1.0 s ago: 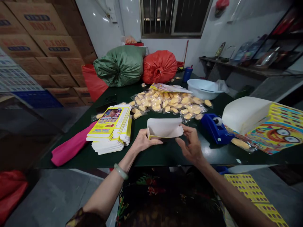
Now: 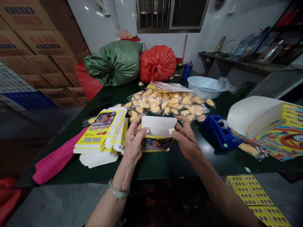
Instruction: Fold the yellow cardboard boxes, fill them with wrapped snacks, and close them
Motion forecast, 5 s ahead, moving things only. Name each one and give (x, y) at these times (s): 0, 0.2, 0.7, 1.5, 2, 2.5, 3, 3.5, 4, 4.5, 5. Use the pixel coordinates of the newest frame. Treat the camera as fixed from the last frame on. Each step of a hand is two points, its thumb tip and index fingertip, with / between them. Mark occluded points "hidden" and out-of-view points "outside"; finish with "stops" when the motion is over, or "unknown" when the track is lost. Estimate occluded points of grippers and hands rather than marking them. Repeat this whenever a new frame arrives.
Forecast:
yellow printed cardboard box: (158, 136) (157, 136) (157, 140) (152, 141) (150, 140) (151, 140) (153, 141) (154, 141) (155, 142) (154, 144) (152, 144)
left hand: (148, 127)/(144, 117) (148, 127)/(146, 124) (144, 126)/(149, 128) (144, 136)/(149, 131) (150, 134)/(146, 125) (150, 131)/(148, 129) (151, 137)/(147, 132) (152, 138)/(148, 133) (152, 139)/(150, 133) (153, 140)/(148, 137) (152, 143)/(147, 134)
right hand: (173, 131)/(175, 121) (171, 131)/(173, 127) (173, 128)/(172, 130) (165, 137)/(164, 132) (159, 134)/(158, 127) (157, 133)/(157, 129) (234, 129)/(232, 132) (232, 133)/(241, 135) (233, 144)/(239, 149) (180, 145)/(182, 143) (155, 137)/(166, 125)

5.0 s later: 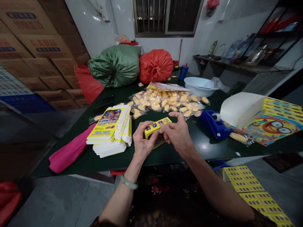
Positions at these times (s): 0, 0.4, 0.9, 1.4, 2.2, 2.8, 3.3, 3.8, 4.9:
yellow printed cardboard box: (157, 131) (157, 132) (165, 144) (149, 135) (147, 126) (159, 129) (157, 133) (158, 138) (157, 137)
bunch of clear-wrapped yellow snacks: hidden hidden hidden hidden (154, 101) (165, 102) (163, 98) (152, 110) (158, 118)
left hand: (157, 130)/(153, 123) (155, 129)/(159, 120) (148, 123)/(146, 125) (143, 130)/(143, 121) (137, 122)/(139, 114) (153, 112)/(152, 102) (147, 117)/(144, 108) (148, 118)/(148, 111) (150, 123)/(149, 125)
right hand: (160, 124)/(168, 116) (157, 134)/(165, 123) (182, 148)/(174, 144) (152, 123)/(161, 130) (154, 97)/(154, 94) (165, 96)/(165, 91) (169, 88)/(167, 85) (155, 110)/(154, 109) (163, 113)/(159, 103)

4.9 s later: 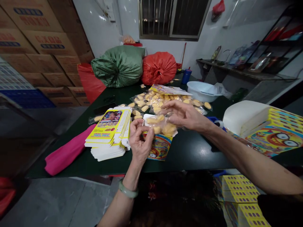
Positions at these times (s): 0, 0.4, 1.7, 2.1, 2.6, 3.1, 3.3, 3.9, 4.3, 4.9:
yellow printed cardboard box: (159, 144) (161, 141) (152, 134) (154, 139) (155, 141) (152, 141) (151, 142) (154, 139) (152, 139) (152, 136)
bunch of clear-wrapped yellow snacks: (161, 125) (161, 126) (147, 134) (152, 131) hidden hidden hidden hidden hidden hidden
clear-wrapped yellow snack: hidden hidden hidden hidden (154, 122) (147, 132) (149, 132) (154, 130) hidden hidden
left hand: (152, 129)/(151, 131) (149, 126)/(146, 124) (141, 129)/(137, 127) (139, 126)/(135, 127) (140, 126)/(136, 128) (138, 128)/(135, 129) (137, 131)/(139, 130) (139, 128)/(144, 127) (140, 131)/(142, 128) (141, 125)/(134, 119)
right hand: (167, 120)/(162, 109) (167, 123)/(166, 118) (149, 141)/(150, 141) (165, 135)/(168, 133) (167, 119)/(169, 124) (158, 135)/(157, 137) (160, 139)/(157, 142) (173, 127)/(168, 123) (153, 144)/(157, 141) (165, 122)/(164, 122)

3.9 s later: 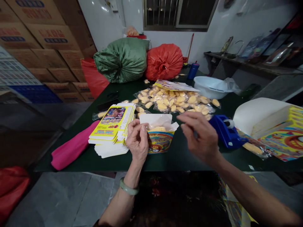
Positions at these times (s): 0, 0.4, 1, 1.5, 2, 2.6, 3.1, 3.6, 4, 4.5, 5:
left hand: (143, 127)/(148, 125) (143, 130)/(146, 127) (145, 123)/(137, 116) (143, 126)/(147, 127) (150, 124)/(150, 126) (149, 135)/(154, 131) (150, 135)/(155, 133) (153, 133)/(152, 128) (154, 134)/(152, 130) (156, 131)/(154, 129) (158, 135)/(153, 135)
right hand: (179, 126)/(174, 121) (157, 144)/(161, 141) (171, 121)/(169, 120) (169, 123)/(165, 123) (166, 123)/(163, 124) (166, 134)/(165, 129) (166, 135)/(164, 129) (249, 132)/(250, 137) (242, 131)/(246, 132) (239, 141)/(243, 146) (189, 143)/(187, 141)

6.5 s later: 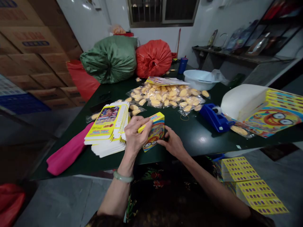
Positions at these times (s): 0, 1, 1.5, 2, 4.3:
yellow printed cardboard box: (153, 131) (236, 106) (234, 102) hidden hidden
yellow printed cardboard box: (104, 122) (104, 122) (104, 122) (105, 127) (171, 128)
left hand: (149, 124)/(150, 120) (160, 128)/(159, 125) (159, 130)/(160, 129) (132, 135)/(120, 126) (172, 140)/(169, 130)
right hand: (158, 141)/(163, 128) (239, 92)/(239, 87) (240, 89)/(241, 85) unknown

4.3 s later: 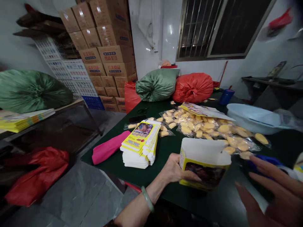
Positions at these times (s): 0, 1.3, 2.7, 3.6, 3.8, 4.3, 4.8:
yellow printed cardboard box: (204, 166) (210, 179) (209, 179) (200, 170) (200, 170) (200, 172) (203, 168)
left hand: (205, 184)/(202, 168) (195, 165)/(194, 164) (195, 160)/(198, 160) (185, 154)/(188, 155) (188, 154)/(189, 157) (188, 166)/(191, 160) (199, 166)/(199, 161)

